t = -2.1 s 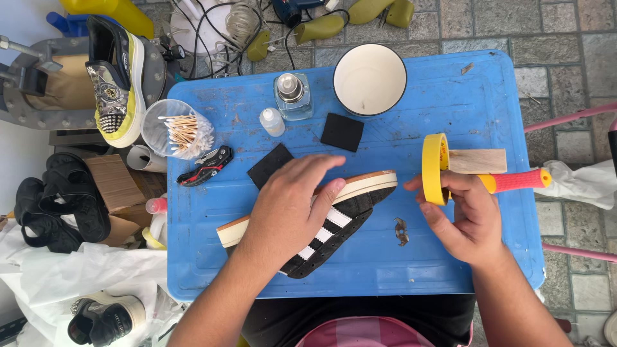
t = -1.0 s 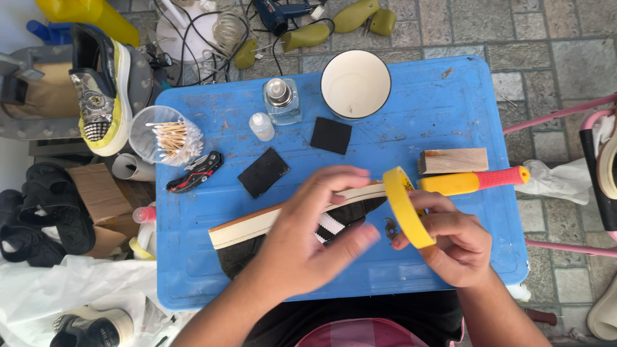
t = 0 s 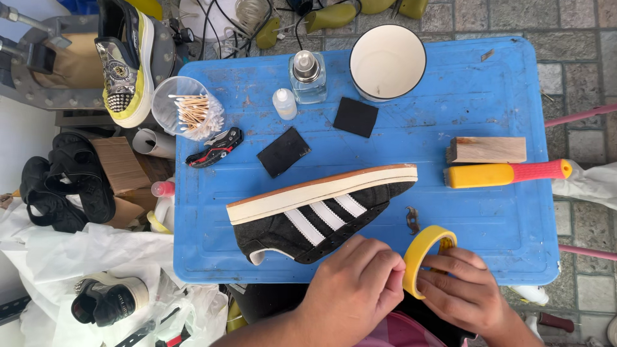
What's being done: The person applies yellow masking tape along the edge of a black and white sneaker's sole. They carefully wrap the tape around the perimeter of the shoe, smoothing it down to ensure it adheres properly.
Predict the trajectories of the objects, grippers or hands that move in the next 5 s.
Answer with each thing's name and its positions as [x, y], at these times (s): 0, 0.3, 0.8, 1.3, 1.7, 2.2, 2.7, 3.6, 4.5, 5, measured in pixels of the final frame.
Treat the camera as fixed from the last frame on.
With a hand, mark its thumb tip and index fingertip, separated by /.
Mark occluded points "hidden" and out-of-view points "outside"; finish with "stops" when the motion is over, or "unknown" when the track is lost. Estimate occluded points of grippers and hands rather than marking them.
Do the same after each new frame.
yellow masking tape roll: [428, 260] [419, 273] [420, 249] [418, 242] [426, 239] [425, 238] [425, 232] [426, 226] [428, 229] [437, 203]
left hand: [397, 269]/[393, 267] [393, 276]/[386, 269] [394, 260]/[395, 245] [392, 250]/[380, 248] [391, 247]/[391, 234] [391, 248]/[381, 243] [392, 247]/[384, 238] [391, 236]/[382, 228] [393, 250]/[387, 240] [376, 236]/[370, 224]
right hand: [413, 288]/[420, 282] [411, 305]/[410, 293] [405, 278]/[415, 273] [408, 273]/[418, 270] [417, 270]/[427, 263] [416, 263]/[427, 269] [408, 253]/[416, 261] [416, 245]/[424, 254] [422, 253]/[420, 253] [451, 245]/[441, 236]

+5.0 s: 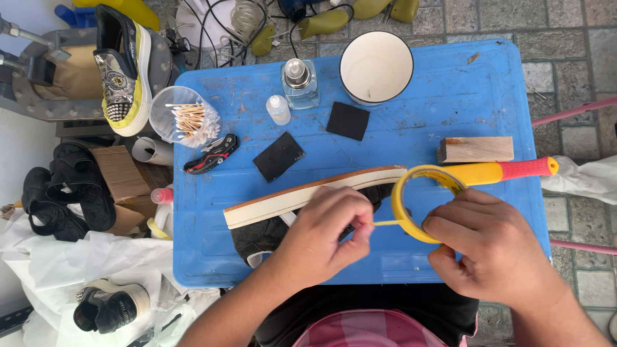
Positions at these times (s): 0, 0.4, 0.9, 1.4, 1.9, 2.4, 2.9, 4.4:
yellow masking tape roll: [429, 203] [427, 214] [443, 210] [443, 215] [442, 213] [441, 212] [438, 210] [435, 201]
left hand: [368, 237]/[362, 225] [353, 229]/[347, 219] [355, 223]/[348, 220] [360, 224]/[351, 224] [360, 226]/[349, 226] [358, 221]/[348, 222] [352, 223]/[339, 195] [351, 204]/[348, 170]
right hand: [444, 245]/[433, 235] [425, 261]/[399, 240] [427, 253]/[396, 219] [418, 253]/[388, 212] [424, 250]/[388, 215] [420, 247]/[386, 211] [417, 244]/[383, 208] [397, 228]/[376, 195]

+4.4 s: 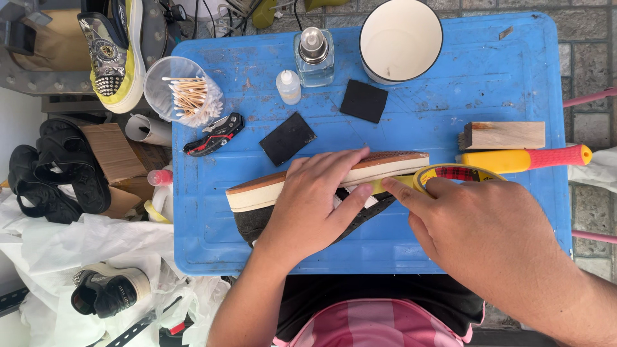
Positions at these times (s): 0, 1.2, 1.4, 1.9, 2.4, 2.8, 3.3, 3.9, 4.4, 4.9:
black sneaker with white stripes: [323, 198] [325, 189] [325, 188] [324, 188] [325, 187] [325, 186] [321, 189] [335, 187] stops
yellow masking tape roll: [459, 186] [468, 186] [471, 184] [472, 182] [460, 189] [457, 190] [459, 183] [463, 186] [456, 186] [453, 191]
left hand: [367, 189]/[364, 151] [378, 181]/[378, 151] [379, 182]/[378, 150] [379, 184]/[378, 150] [379, 184]/[379, 151] [380, 186]/[378, 150] [380, 184]/[381, 157] [415, 181]/[421, 152] stops
right hand: [415, 215]/[392, 179] [433, 218]/[412, 181] [435, 216]/[411, 182] [434, 211]/[411, 178] [433, 210]/[408, 179] [426, 207]/[408, 178] [432, 205]/[411, 178] [434, 206]/[426, 181] stops

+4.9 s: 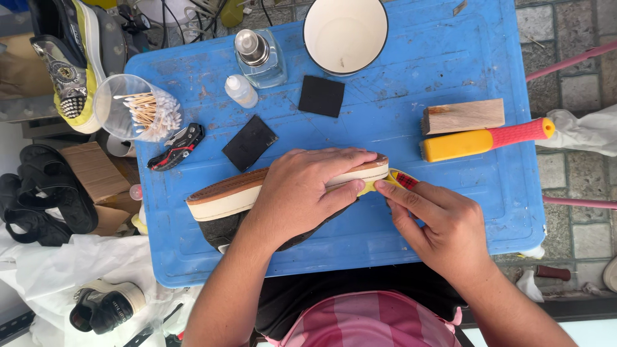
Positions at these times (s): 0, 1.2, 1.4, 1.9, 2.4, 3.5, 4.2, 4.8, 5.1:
black sneaker with white stripes: [287, 200] [331, 332] [330, 328] [330, 325] [329, 327] [319, 332] [317, 334] stops
yellow masking tape roll: [413, 191] [446, 285] [444, 280] [443, 280] [441, 280] [440, 289] [423, 287] [406, 290] [409, 291]
left hand: [366, 188]/[376, 157] [381, 307]/[392, 233] [375, 300]/[388, 233] [373, 299]/[386, 236] [382, 305]/[388, 237] [356, 316]/[374, 261] [356, 317]/[372, 262] [350, 314]/[369, 262] [339, 315]/[365, 255]
right hand: [393, 204]/[382, 180] [429, 321]/[404, 295] [431, 315]/[398, 290] [422, 315]/[397, 286] [420, 317]/[394, 290] [419, 326]/[383, 306] [408, 332]/[378, 296] [392, 323]/[369, 297] [396, 320]/[369, 296]

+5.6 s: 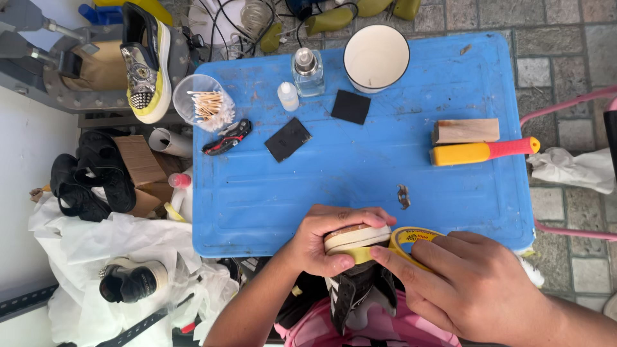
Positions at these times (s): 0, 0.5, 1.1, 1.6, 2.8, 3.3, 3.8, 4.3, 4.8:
yellow masking tape roll: [420, 250] [427, 254] [424, 257] [424, 264] [422, 268] [415, 264] [422, 256] stops
left hand: [353, 263]/[377, 222] [363, 267]/[385, 229] [367, 263]/[388, 228] [367, 261]/[393, 227] [367, 258]/[391, 230] [364, 255]/[385, 230] [359, 254]/[379, 231] stops
right hand: [408, 293]/[383, 249] [413, 291]/[387, 252] [409, 299]/[387, 255] [409, 297]/[388, 257] [420, 292]/[390, 262] [418, 305]/[393, 263] [414, 295]/[391, 256] [414, 288]/[393, 254] [412, 287]/[390, 253]

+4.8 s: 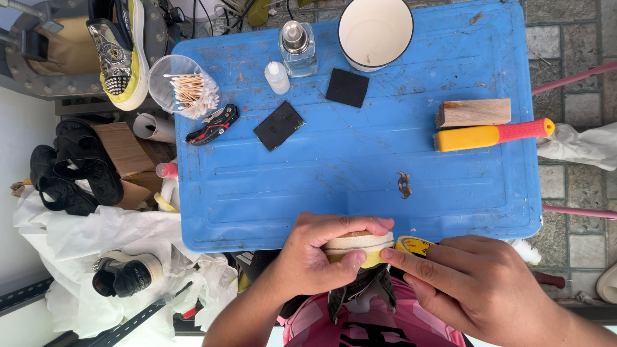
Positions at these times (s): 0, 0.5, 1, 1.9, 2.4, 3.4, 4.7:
black sneaker with white stripes: [360, 268] [356, 268] [357, 267] [357, 266] [355, 266] [340, 266] [320, 149]
yellow masking tape roll: [422, 256] [418, 255] [419, 269] [419, 268] [418, 268] [408, 268] [300, 215]
left hand: [360, 254]/[383, 226] [365, 250]/[376, 228] [364, 252]/[374, 231] [363, 252]/[374, 229] [361, 251]/[374, 230] [345, 240]/[342, 227] [273, 211]/[264, 197]
right hand: [415, 286]/[393, 251] [406, 289]/[393, 253] [410, 287]/[388, 254] [404, 281]/[383, 253] [400, 280]/[379, 255] [388, 287]/[362, 228] [294, 195]/[289, 182]

